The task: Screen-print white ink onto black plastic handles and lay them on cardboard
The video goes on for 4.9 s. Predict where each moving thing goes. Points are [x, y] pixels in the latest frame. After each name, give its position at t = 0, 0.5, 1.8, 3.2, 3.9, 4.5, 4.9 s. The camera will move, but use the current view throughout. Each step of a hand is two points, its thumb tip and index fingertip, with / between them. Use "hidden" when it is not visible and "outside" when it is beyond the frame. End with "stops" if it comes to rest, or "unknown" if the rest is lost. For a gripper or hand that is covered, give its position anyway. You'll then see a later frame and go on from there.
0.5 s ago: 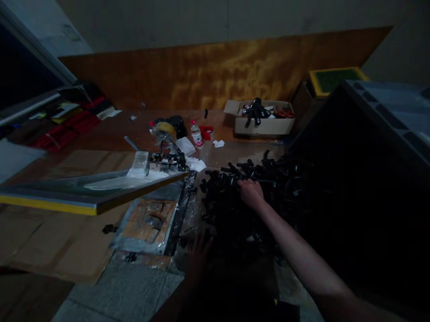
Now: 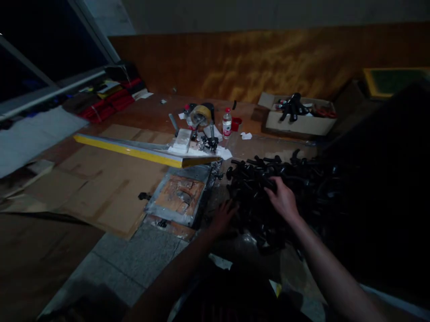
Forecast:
aluminium printing screen with yellow edge: [151, 151] [151, 151] [170, 153] [175, 188] [159, 172] [133, 147] [133, 147]
ink-covered wooden squeegee: [181, 140] [181, 140] [181, 140] [165, 188] [174, 166] [183, 136] [183, 136]
black plastic handle: hidden [250, 226] [162, 178] hidden hidden [174, 184] [140, 180]
left hand: [231, 226]/[238, 207] [228, 244]/[239, 235] [133, 151]/[148, 151] [161, 186]/[168, 181] unknown
right hand: [268, 188]/[268, 181] [253, 227]/[258, 223] [168, 194]/[169, 182] [179, 197]/[176, 195] [178, 173]/[179, 163] [184, 191]/[189, 189] [213, 201]/[215, 197]

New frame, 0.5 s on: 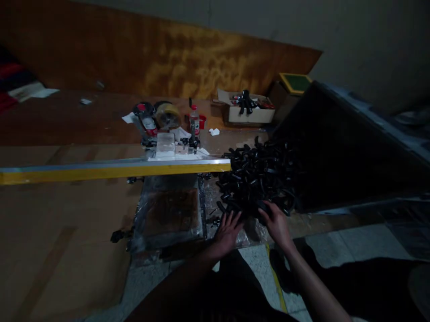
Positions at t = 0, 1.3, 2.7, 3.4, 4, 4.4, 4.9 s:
aluminium printing screen with yellow edge: [134, 166] [183, 163] [172, 205] [160, 192] [133, 166] stops
ink-covered wooden squeegee: [165, 146] [165, 146] [159, 211] [161, 180] [162, 142] stops
black plastic handle: [263, 207] [148, 200] hidden hidden [167, 202] [104, 217] [96, 224]
black plastic handle: hidden hidden hidden hidden hidden [216, 189] [168, 206]
left hand: [237, 235]/[243, 222] [92, 177]/[113, 172] [144, 212]/[148, 202] unknown
right hand: [261, 208]/[260, 203] [158, 217]/[153, 202] [177, 213]/[171, 213] [167, 187]/[163, 175] [178, 205]/[181, 201] [213, 202]/[211, 198] [179, 204]/[170, 202]

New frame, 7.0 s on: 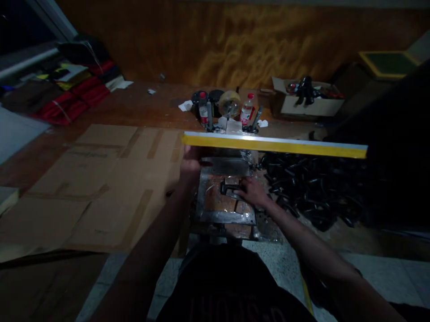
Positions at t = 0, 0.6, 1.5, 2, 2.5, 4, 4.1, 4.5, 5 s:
aluminium printing screen with yellow edge: [259, 145] [243, 142] [237, 173] [233, 188] [235, 189] [255, 142] [255, 142] [259, 140] [236, 189]
ink-covered wooden squeegee: [234, 128] [234, 128] [234, 128] [229, 168] [227, 191] [233, 126] stops
black plastic handle: [230, 188] [207, 192] [168, 200] stops
black plastic handle: hidden [272, 190] hidden hidden hidden [158, 203] stops
black plastic handle: hidden hidden hidden hidden hidden [275, 196] [267, 193] [226, 185] hidden
right hand: [241, 184]/[244, 183] [268, 198]/[263, 189] [249, 185]/[251, 181] [232, 175]/[229, 171] [235, 194]/[231, 193] [279, 204]/[276, 195] [268, 197]/[266, 189] [227, 191]/[221, 187] [261, 164]/[263, 155]

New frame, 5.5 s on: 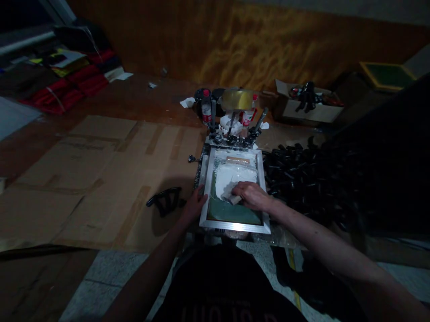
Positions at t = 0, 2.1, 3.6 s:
aluminium printing screen with yellow edge: [235, 189] [249, 146] [235, 189]
ink-covered wooden squeegee: [230, 192] [237, 129] [230, 193]
right hand: [239, 196]/[233, 196] [239, 186]/[234, 182] [234, 195]/[230, 193]

